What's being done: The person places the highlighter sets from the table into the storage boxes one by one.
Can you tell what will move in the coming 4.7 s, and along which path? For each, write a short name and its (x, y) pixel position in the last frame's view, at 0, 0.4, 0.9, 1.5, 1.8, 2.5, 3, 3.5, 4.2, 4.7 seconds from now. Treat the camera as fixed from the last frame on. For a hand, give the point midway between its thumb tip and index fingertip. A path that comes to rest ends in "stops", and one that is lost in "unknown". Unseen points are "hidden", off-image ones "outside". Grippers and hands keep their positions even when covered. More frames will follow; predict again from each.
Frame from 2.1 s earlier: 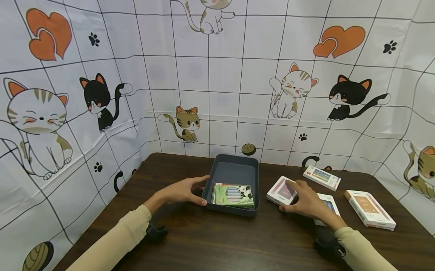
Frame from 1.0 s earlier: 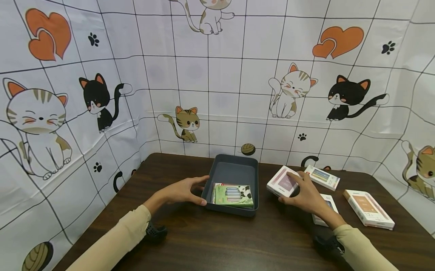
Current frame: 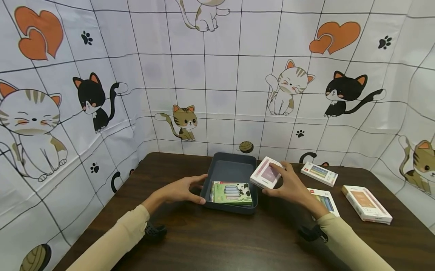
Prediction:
pink highlighter box: (266, 173) (260, 169) (252, 165) (240, 167) (237, 168) (228, 169) (227, 170) (226, 168) stops
right hand: (264, 177) (258, 173) (250, 168) (238, 171) (235, 171) (226, 172) (225, 171) (224, 170) stops

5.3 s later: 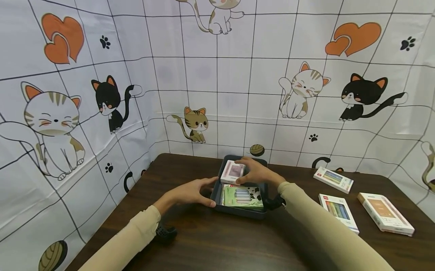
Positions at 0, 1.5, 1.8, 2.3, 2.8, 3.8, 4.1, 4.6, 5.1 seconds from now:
right hand: (233, 171) (253, 166) (259, 166) (264, 167) (269, 173) (291, 187) (294, 188) (302, 191) (311, 196)

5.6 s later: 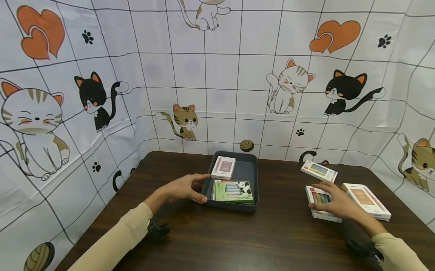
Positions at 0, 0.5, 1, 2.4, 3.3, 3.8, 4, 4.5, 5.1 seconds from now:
multicolor highlighter box: (323, 203) (323, 203) (322, 202) (316, 196) (314, 193) (311, 191) (308, 189) (296, 185) (287, 182)
right hand: (308, 195) (309, 199) (307, 199) (310, 198) (310, 196) (307, 194) (304, 193) (293, 189) (285, 186)

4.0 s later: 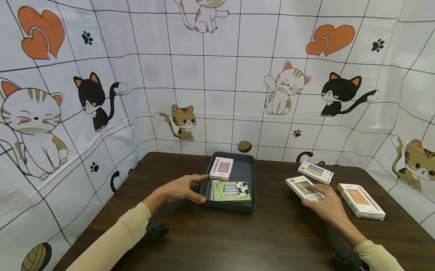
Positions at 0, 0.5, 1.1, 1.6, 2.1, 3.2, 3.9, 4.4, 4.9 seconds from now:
multicolor highlighter box: (305, 189) (293, 185) (285, 182) (280, 181) (272, 180) (253, 180) (242, 181) (237, 185) (229, 185)
right hand: (301, 193) (290, 189) (282, 186) (277, 186) (270, 184) (252, 185) (243, 187) (238, 190) (230, 189)

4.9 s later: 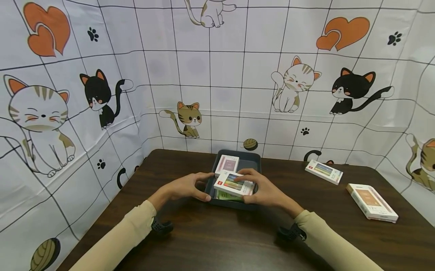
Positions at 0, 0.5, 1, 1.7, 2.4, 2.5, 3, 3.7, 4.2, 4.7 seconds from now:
right hand: (236, 188) (237, 189) (237, 189) (241, 183) (257, 181) (259, 180) (272, 180) (283, 180) (294, 178) (299, 179)

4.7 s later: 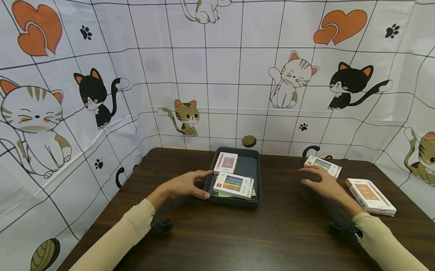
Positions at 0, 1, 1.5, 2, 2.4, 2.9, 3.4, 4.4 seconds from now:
right hand: (297, 176) (307, 177) (313, 180) (325, 177) (331, 178) (338, 178) (344, 178) (354, 185)

